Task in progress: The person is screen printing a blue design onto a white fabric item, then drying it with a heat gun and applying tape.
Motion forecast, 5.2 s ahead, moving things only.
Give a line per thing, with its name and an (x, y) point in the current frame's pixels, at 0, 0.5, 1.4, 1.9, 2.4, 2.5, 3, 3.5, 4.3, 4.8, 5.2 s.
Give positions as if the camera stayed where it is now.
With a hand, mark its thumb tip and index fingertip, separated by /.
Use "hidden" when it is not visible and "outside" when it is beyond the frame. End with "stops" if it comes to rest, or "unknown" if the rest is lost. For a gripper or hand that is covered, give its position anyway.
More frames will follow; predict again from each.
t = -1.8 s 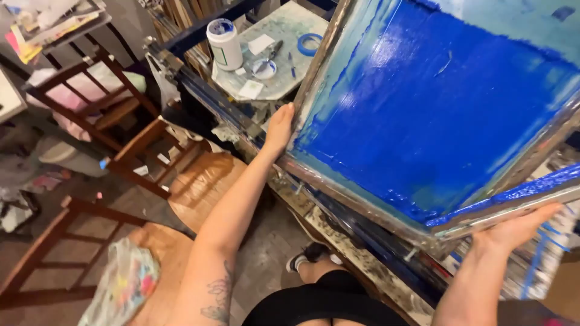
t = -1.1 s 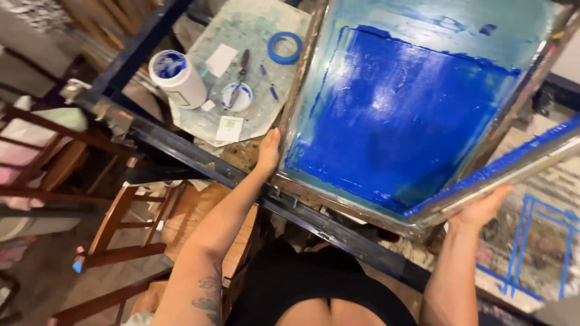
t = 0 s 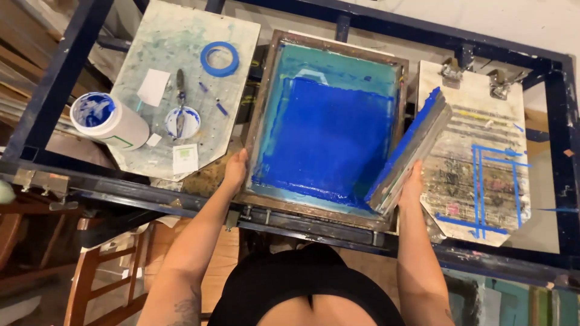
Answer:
wooden screen printing frame: (324, 131) (325, 128) (330, 121) stops
metal squeegee: (410, 152) (424, 122) (343, 58) (343, 73) (343, 82) (343, 87) (335, 132) (329, 170) (336, 105) (337, 83) (344, 62)
left hand: (244, 148)/(248, 159) (307, 251)/(312, 212) (333, 231)/(312, 199) (302, 79)/(298, 65) (296, 75)/(296, 75) (296, 78)/(295, 78) (283, 120)/(284, 122) (275, 157)/(276, 158) (286, 103)/(288, 96) (295, 77)/(297, 71) (300, 65)/(301, 56)
right hand: (420, 160)/(402, 161) (424, 140)/(419, 140) (353, 71)/(367, 59) (361, 84)/(379, 79) (357, 98)/(381, 88) (357, 103)/(380, 93) (350, 147)/(375, 141) (343, 183)/(369, 178) (358, 122)/(378, 114) (359, 95)/(373, 84) (362, 76)/(378, 66)

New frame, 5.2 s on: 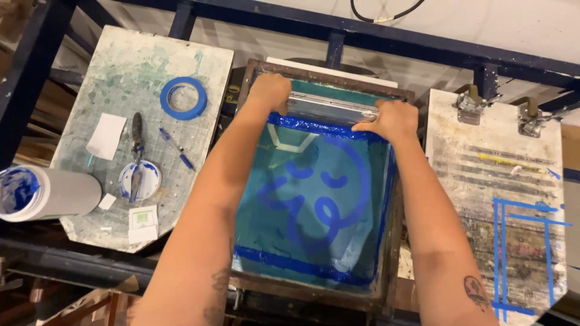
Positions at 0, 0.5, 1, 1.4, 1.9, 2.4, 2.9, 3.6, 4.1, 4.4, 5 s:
wooden screen printing frame: (315, 186) (315, 186) (315, 186) (315, 186) (315, 186) (315, 186) (315, 186) (315, 186) (315, 186) (315, 186) (307, 200)
metal squeegee: (333, 109) (329, 144) (313, 241) (307, 266) (331, 152) (331, 119) (325, 173) (314, 261) (330, 216) (381, 185) (428, 206)
left hand: (280, 111)/(281, 100) (272, 138)/(271, 133) (251, 229)/(248, 227) (246, 254)/(244, 249) (272, 152)/(270, 138) (276, 114)/(275, 108) (269, 169)/(265, 163) (252, 249)/(251, 244) (307, 271)/(307, 182) (218, 226)/(203, 222) (203, 234)/(209, 244)
right hand: (355, 130)/(377, 114) (349, 162)/(380, 153) (336, 257)/(366, 256) (330, 288)/(362, 285) (355, 173)/(387, 164) (353, 136)/(381, 125) (347, 189)/(377, 181) (337, 282)/(368, 276) (359, 249)/(378, 242) (399, 220)/(405, 218) (417, 239)/(411, 239)

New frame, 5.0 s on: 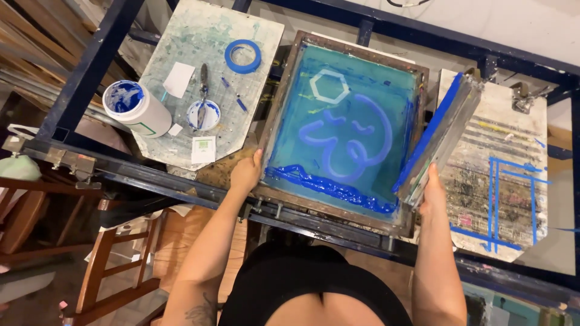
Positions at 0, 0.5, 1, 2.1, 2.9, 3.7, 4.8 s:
wooden screen printing frame: (343, 134) (403, 148) (534, 196) outside outside (524, 196) (513, 195)
metal squeegee: (440, 138) (523, 165) outside outside outside (565, 250) (577, 164)
left hand: (260, 150)/(257, 168) (307, 174)/(308, 176) (432, 225)/(422, 240) (573, 279)/(564, 262) outside (461, 251)/(446, 243) (461, 253)/(443, 246)
right hand: (431, 159)/(423, 170) (513, 199)/(497, 202) outside (570, 237)/(578, 219) outside (566, 262)/(570, 246) outside

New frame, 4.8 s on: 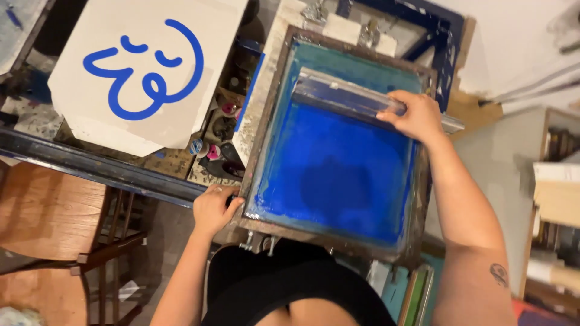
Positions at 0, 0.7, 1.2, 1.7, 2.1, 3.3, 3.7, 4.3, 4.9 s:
wooden screen printing frame: (340, 143) (297, 107) stops
metal squeegee: (372, 101) (330, 248) (315, 274) hidden hidden hidden hidden hidden hidden
left hand: (245, 198)/(239, 192) (190, 248)/(190, 229) (97, 306)/(111, 281) (37, 258)/(42, 256) outside unknown
right hand: (380, 116)/(388, 98) (340, 261)/(336, 252) (298, 248)/(310, 238) (120, 73)/(120, 68) outside outside outside outside outside

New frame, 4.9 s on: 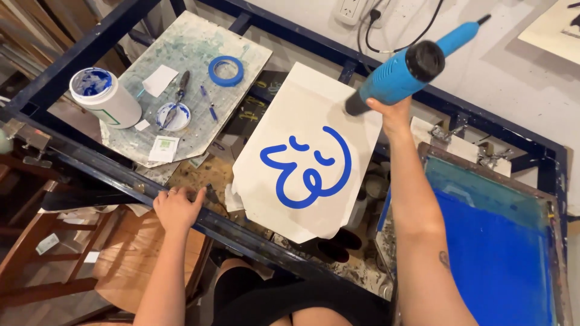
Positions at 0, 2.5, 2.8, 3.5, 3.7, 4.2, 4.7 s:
blue heat gun: (406, 72) (384, 77) (396, 98) (406, 127) (401, 130) (383, 135) (360, 124)
right hand: (360, 99)/(396, 69) (351, 111)/(385, 76) (364, 123)/(392, 93) (371, 154)/(393, 120) (367, 154)/(386, 134) (357, 156)/(379, 124) (327, 160)/(349, 125)

